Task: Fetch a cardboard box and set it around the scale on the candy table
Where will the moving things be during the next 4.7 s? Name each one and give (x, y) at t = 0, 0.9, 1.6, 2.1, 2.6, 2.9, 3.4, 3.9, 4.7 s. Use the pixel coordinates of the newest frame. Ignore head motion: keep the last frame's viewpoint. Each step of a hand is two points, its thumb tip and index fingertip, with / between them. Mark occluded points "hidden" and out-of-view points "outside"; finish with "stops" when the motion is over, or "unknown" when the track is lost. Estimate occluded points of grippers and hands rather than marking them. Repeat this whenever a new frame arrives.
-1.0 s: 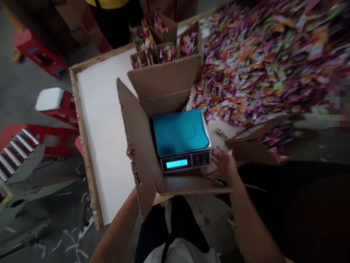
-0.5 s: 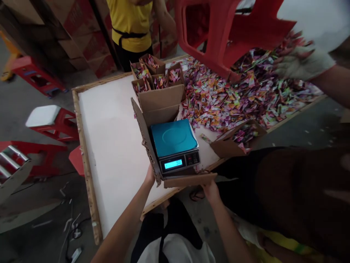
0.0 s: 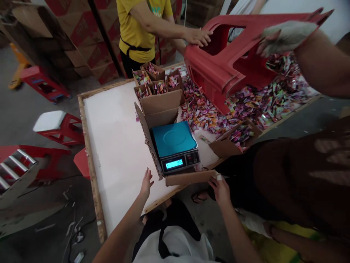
left hand: (149, 170)/(150, 168) (157, 170)/(160, 169) (167, 172)/(168, 171) (139, 186)/(140, 186) (123, 206)/(125, 206) (124, 205)/(126, 204) (138, 157)/(135, 156) (151, 146)/(146, 141) (154, 146)/(152, 142)
right hand: (218, 175)/(215, 174) (213, 169)/(211, 165) (214, 165)/(214, 164) (217, 166)/(220, 163) (227, 176)/(227, 173) (219, 161)/(218, 161) (201, 148)/(198, 155) (199, 150)/(196, 155) (199, 151)/(196, 154)

